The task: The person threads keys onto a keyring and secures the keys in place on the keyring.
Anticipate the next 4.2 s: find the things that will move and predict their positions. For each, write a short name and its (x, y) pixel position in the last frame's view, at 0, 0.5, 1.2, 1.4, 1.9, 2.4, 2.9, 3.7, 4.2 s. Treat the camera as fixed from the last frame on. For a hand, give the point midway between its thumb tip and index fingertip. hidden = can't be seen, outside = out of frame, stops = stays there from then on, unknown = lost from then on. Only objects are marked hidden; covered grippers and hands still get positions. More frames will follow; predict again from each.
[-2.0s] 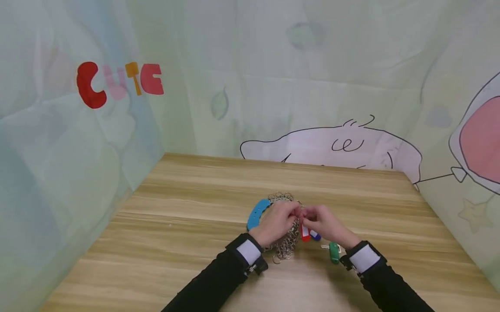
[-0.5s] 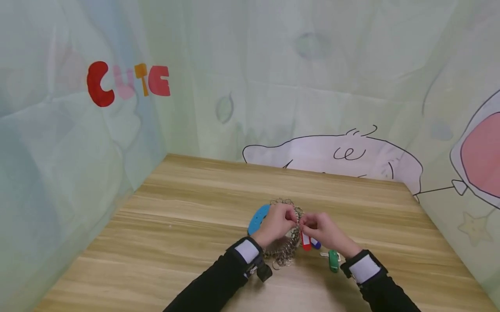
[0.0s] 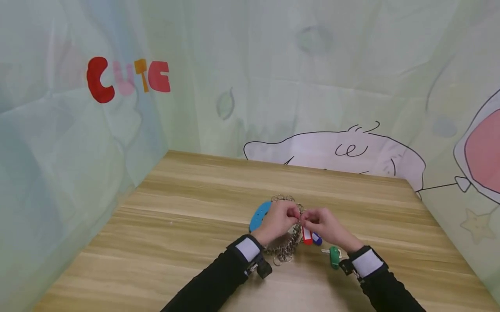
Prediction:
key with red tag: (307, 235) (307, 235) (307, 236) (307, 237) (309, 238) (308, 237) (317, 218) (316, 213) (315, 213)
right hand: (291, 222) (290, 223) (291, 223) (290, 224) (291, 226) (290, 225) (299, 219) (302, 214) (301, 214)

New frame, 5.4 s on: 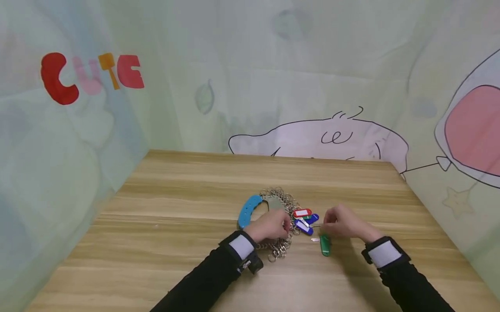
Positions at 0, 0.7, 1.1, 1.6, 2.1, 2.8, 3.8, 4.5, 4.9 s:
key with red tag: (302, 213) (302, 213) (307, 217) (310, 225) (307, 240) stops
key with green tag: (324, 244) (317, 241) (332, 212) (310, 211) (314, 216) (318, 216) (299, 219) (297, 222) (296, 222)
left hand: (277, 233) (278, 209) (285, 213) (284, 210) (282, 212) (282, 210) (278, 206) stops
right hand: (311, 224) (311, 229) (313, 200) (294, 213) (296, 218) (297, 207) (280, 210) stops

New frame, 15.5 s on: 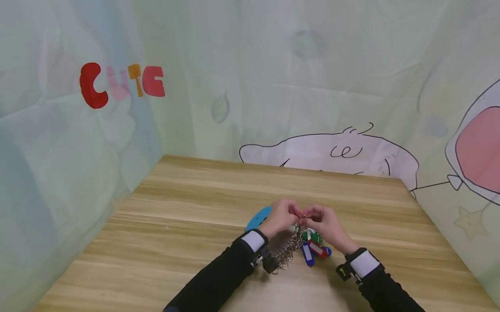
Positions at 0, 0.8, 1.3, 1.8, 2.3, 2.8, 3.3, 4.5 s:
key with green tag: (305, 234) (305, 234) (305, 234) (306, 234) (314, 222) stops
right hand: (292, 217) (291, 218) (291, 217) (290, 220) (296, 221) (305, 217) stops

